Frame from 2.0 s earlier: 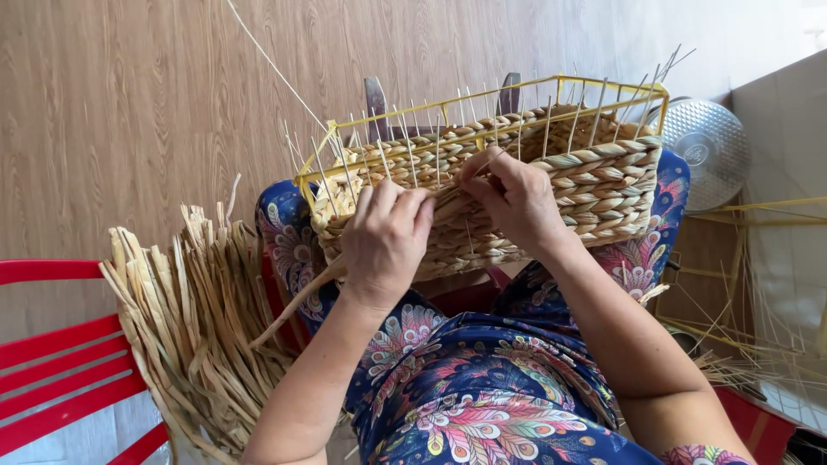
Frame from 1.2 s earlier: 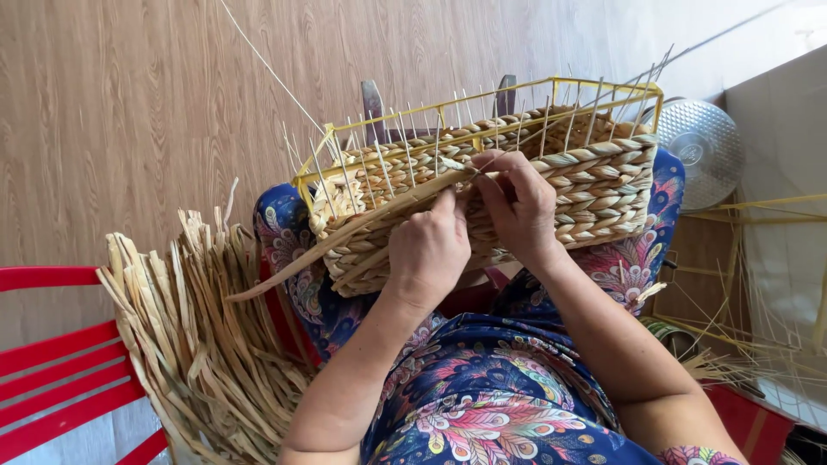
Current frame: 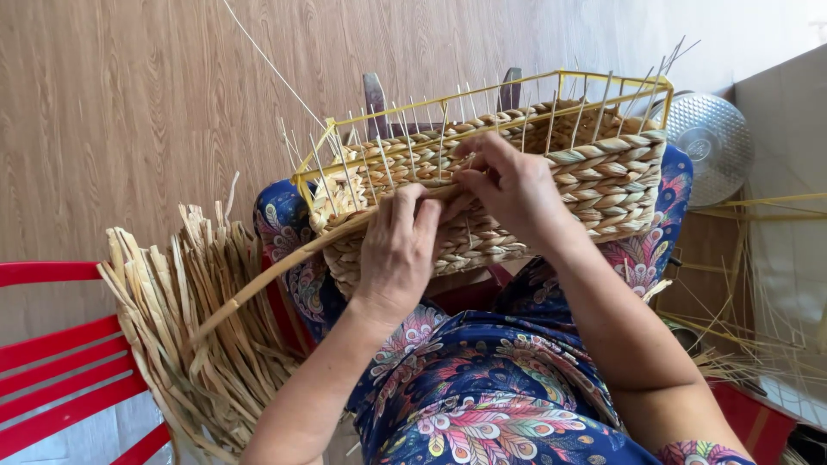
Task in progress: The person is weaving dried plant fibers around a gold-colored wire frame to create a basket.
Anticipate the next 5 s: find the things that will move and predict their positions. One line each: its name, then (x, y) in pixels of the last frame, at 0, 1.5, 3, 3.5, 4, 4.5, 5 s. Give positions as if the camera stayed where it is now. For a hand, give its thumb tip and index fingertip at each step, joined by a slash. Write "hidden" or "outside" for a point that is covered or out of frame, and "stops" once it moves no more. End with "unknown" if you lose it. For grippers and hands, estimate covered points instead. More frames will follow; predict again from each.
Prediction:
long dried fiber strand: (304, 252) hidden (335, 306) (335, 306) (335, 306) (375, 295) (338, 357)
long dried fiber strand: hidden hidden (267, 244) (286, 274) (294, 292) (298, 272) (294, 291)
short dried fiber strand: (452, 207) (335, 220) (307, 234) (307, 234) (303, 228) (309, 223) (301, 219)
left hand: (421, 216)/(430, 201) (448, 256)/(426, 189) (250, 271)/(243, 257) (414, 231)/(415, 215) (427, 201)/(423, 192) (445, 202)/(437, 185) (436, 238)/(423, 211)
right hand: (465, 170)/(468, 153) (445, 179)/(449, 166) (471, 245)/(465, 211) (490, 209)/(481, 185) (469, 217)/(474, 211) (465, 231)/(469, 222) (453, 167)/(460, 166)

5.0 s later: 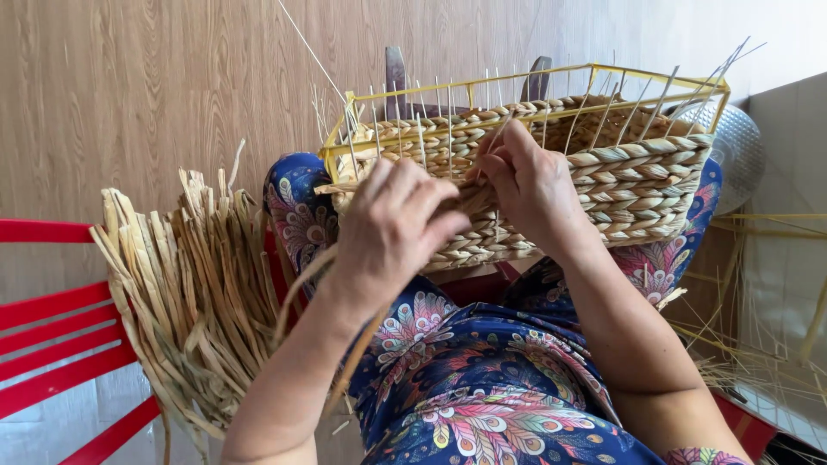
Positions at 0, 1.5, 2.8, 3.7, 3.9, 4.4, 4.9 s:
long dried fiber strand: (368, 333) (413, 244) (252, 206) (413, 231) (386, 267) (275, 268) (265, 290)
long dried fiber strand: (314, 265) (464, 62) (236, 223) (276, 309) (288, 280) (411, 206) (383, 249)
short dried fiber strand: (340, 189) (340, 195) (395, 143) (347, 196) (346, 199) (342, 206) (344, 198)
left hand: (463, 223)/(454, 194) (449, 170)/(448, 169) (396, 222)/(373, 200) (415, 209)/(405, 173) (390, 209)/(385, 185) (378, 230)/(398, 188) (378, 209)/(376, 213)
right hand: (486, 152)/(492, 152) (474, 161)/(472, 156) (428, 180)/(437, 172) (436, 192)/(429, 173) (434, 183)/(442, 173) (447, 173)/(450, 164) (413, 201)/(406, 193)

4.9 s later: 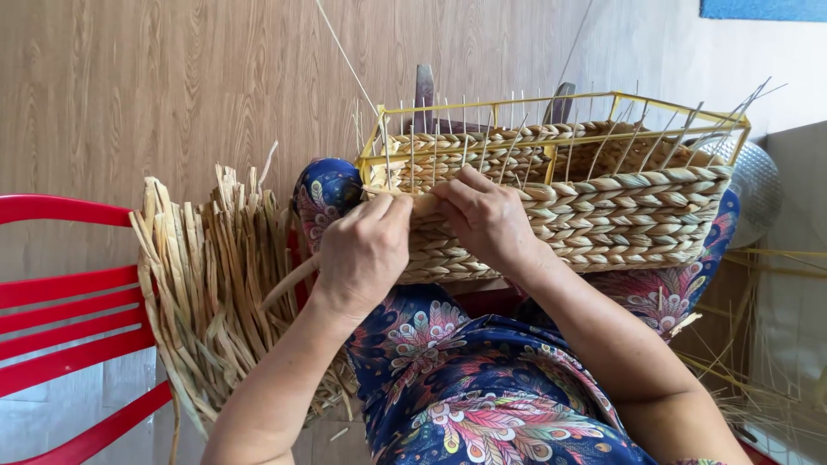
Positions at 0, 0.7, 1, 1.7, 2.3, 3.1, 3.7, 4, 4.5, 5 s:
long dried fiber strand: (297, 275) (264, 195) (359, 135) (422, 220) (265, 205) (279, 271) (285, 284) (255, 323) (257, 160) (269, 221)
long dried fiber strand: (409, 246) (367, 299) (380, 313) (303, 223) (227, 220) hidden hidden hidden (247, 328) (394, 232)
left hand: (408, 206)/(407, 210) (420, 196)/(415, 207) (442, 197)/(443, 194) (412, 239)/(397, 199) (399, 211)/(386, 200) (409, 215)/(403, 192) (376, 226)/(385, 208) (376, 231)/(382, 209) (382, 209)/(380, 192) (383, 207)/(363, 174)
right hand: (443, 201)/(437, 192) (450, 188)/(452, 170) (453, 179)/(450, 171) (443, 182)/(451, 170) (426, 188)/(431, 178) (413, 190)/(407, 180) (424, 187)/(420, 171) (412, 218)/(401, 182) (407, 190)/(406, 178) (406, 189)/(395, 181)

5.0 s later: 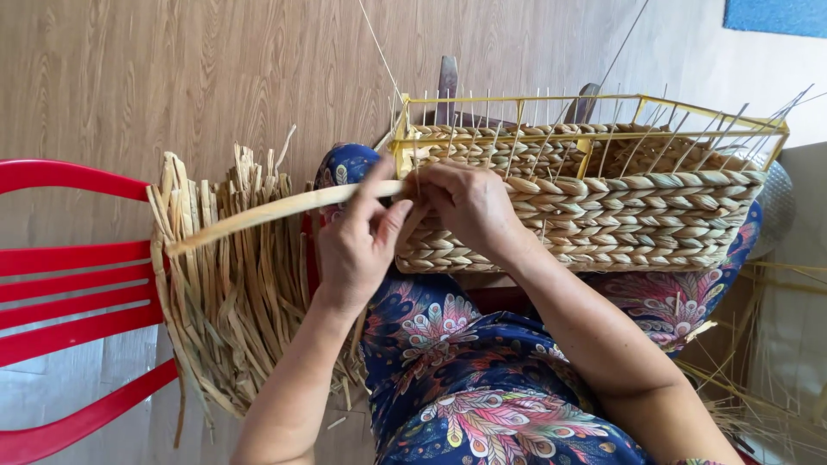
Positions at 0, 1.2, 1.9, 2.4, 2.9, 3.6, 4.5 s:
long dried fiber strand: (291, 207) (250, 152) (477, 76) (395, 166) (352, 176) (484, 252) (439, 311)
long dried fiber strand: (411, 226) (375, 214) (367, 283) (347, 269) (347, 269) (347, 269) (355, 187)
left hand: (404, 200)/(388, 166) (384, 214)/(373, 212) (395, 161)/(408, 146) (372, 159)/(384, 156) (302, 173)/(312, 171) (367, 231)/(361, 216) (457, 242)/(451, 230)
right hand: (426, 185)/(415, 176) (406, 177)/(407, 158) (410, 193)/(415, 166) (447, 186)/(433, 178) (506, 207)/(492, 206) (503, 278)/(500, 283) (395, 209)/(394, 196)

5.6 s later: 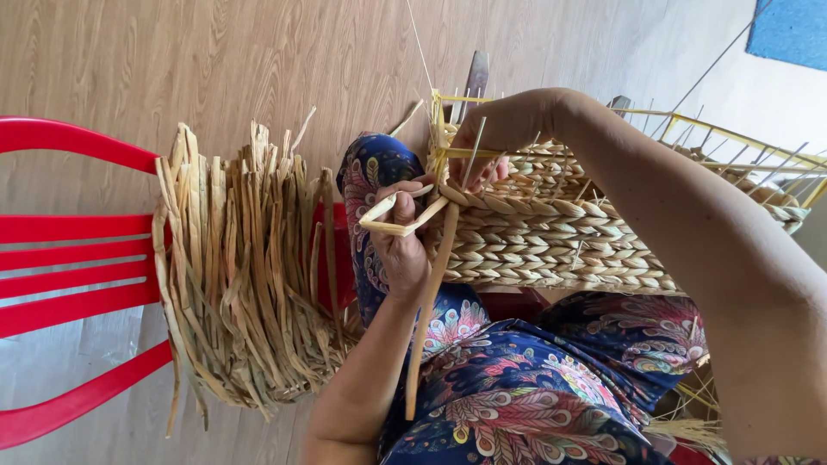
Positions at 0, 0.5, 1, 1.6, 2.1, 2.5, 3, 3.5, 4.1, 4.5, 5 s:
woven basket with gold wire frame: (607, 200) (608, 201) (608, 200) (610, 201) (616, 204) (612, 201) (617, 200) (608, 203) (631, 198) (598, 249) (708, 276)
long dried fiber strand: (430, 304) (430, 304) (432, 304) (402, 197) (375, 215) (398, 194) (347, 203) (415, 204) (426, 172) (497, 229) (664, 344)
long dried fiber strand: (381, 220) (421, 200) (478, 173) (482, 173) (545, 184) (545, 184) hidden hidden hidden hidden hidden
left hand: (403, 194)/(420, 188) (417, 204)/(411, 188) (457, 226)/(421, 205) (420, 192)/(421, 185) (349, 265)/(392, 247) (391, 194)/(380, 195) (316, 223)/(336, 214) (399, 206)/(396, 191) (426, 167)/(420, 153) (557, 154)/(559, 108) (735, 211)/(692, 215)
right hand: (466, 180)/(458, 184) (484, 187)/(470, 184) (525, 172)/(531, 177) (517, 164)/(518, 162) (424, 211)/(414, 183) (421, 195)/(421, 183) (474, 175)/(462, 151) (476, 180)/(467, 163) (436, 189)/(462, 161) (585, 261)/(631, 215) (805, 303)/outside

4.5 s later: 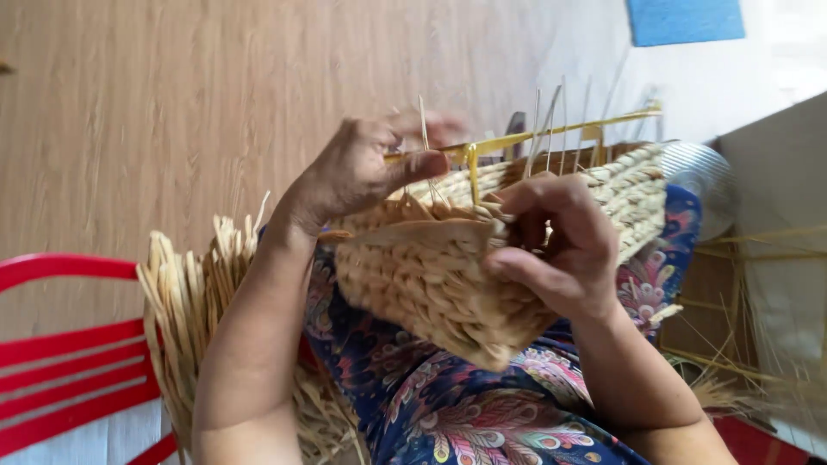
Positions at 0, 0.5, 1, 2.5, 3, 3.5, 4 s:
woven basket with gold wire frame: (498, 232) (575, 235) (532, 236) (537, 242) (554, 242) (542, 239) (535, 245)
long dried fiber strand: (407, 232) (563, 304) (720, 358) (593, 240) (593, 221) outside outside
left hand: (428, 160)/(445, 122) (578, 175)/(562, 187) (582, 197)/(568, 203) (585, 237)/(570, 222) (597, 240)/(577, 227) (585, 233)/(578, 225) (597, 230)/(588, 221)
right hand: (489, 246)/(515, 197) (676, 243)/(691, 209) (652, 291)/(648, 270) (621, 247)/(633, 225) (610, 240)/(629, 220) (783, 251)/(756, 191) outside

